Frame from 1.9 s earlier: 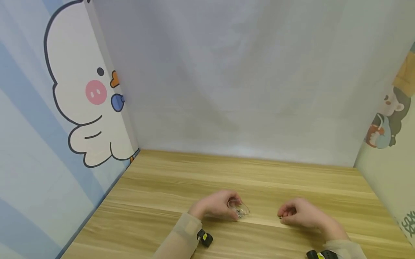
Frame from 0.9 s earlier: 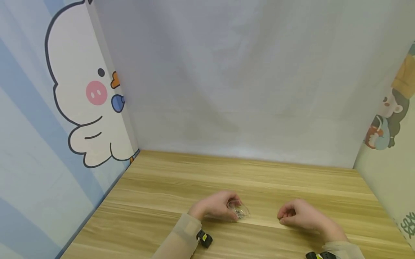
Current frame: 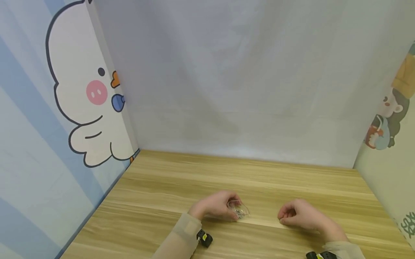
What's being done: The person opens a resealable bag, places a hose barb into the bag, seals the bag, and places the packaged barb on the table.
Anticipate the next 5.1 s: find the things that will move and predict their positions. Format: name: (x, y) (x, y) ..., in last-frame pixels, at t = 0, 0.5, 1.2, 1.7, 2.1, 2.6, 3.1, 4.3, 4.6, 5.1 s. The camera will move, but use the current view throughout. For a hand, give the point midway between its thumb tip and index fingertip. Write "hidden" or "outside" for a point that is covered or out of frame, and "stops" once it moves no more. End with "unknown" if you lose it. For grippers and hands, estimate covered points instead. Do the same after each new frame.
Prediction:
small metal hose barb: (281, 219) hidden hidden hidden hidden hidden hidden (247, 210) stops
right hand: (273, 215) (273, 215) (273, 214) (271, 213) (263, 211) (255, 210) (251, 208) (244, 207) stops

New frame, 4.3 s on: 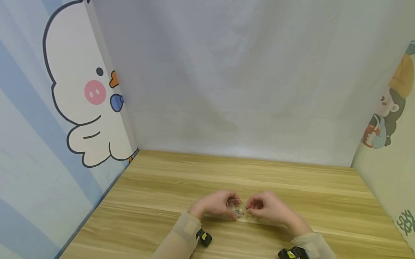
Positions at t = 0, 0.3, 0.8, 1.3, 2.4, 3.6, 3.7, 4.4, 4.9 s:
left hand: (234, 207) (234, 207) (234, 207) (234, 207) (234, 207) (233, 202) (233, 202) (233, 200) (230, 196)

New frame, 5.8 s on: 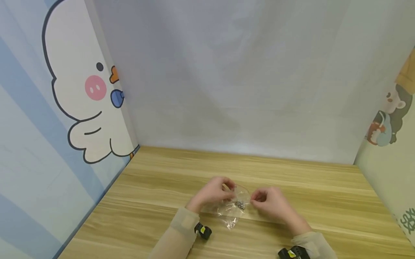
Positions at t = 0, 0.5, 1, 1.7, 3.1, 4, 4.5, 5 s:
clear resealable plastic bag: (233, 206) (236, 203) (240, 199) (241, 198) (246, 190) (248, 191) (247, 194) (245, 194)
left hand: (232, 189) (231, 184) (232, 180) (231, 177) (233, 173) (235, 174) (237, 176) (239, 178)
right hand: (246, 198) (249, 192) (250, 182) (249, 183) (256, 176) (254, 176) (251, 179) (249, 181)

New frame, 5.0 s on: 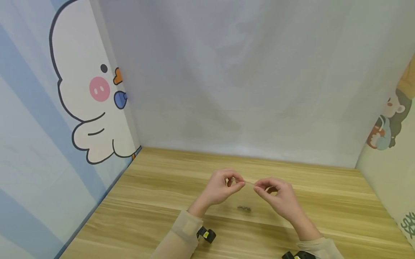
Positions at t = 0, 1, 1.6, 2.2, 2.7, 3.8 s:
right hand: (250, 184) (247, 187) (246, 189) (250, 188) stops

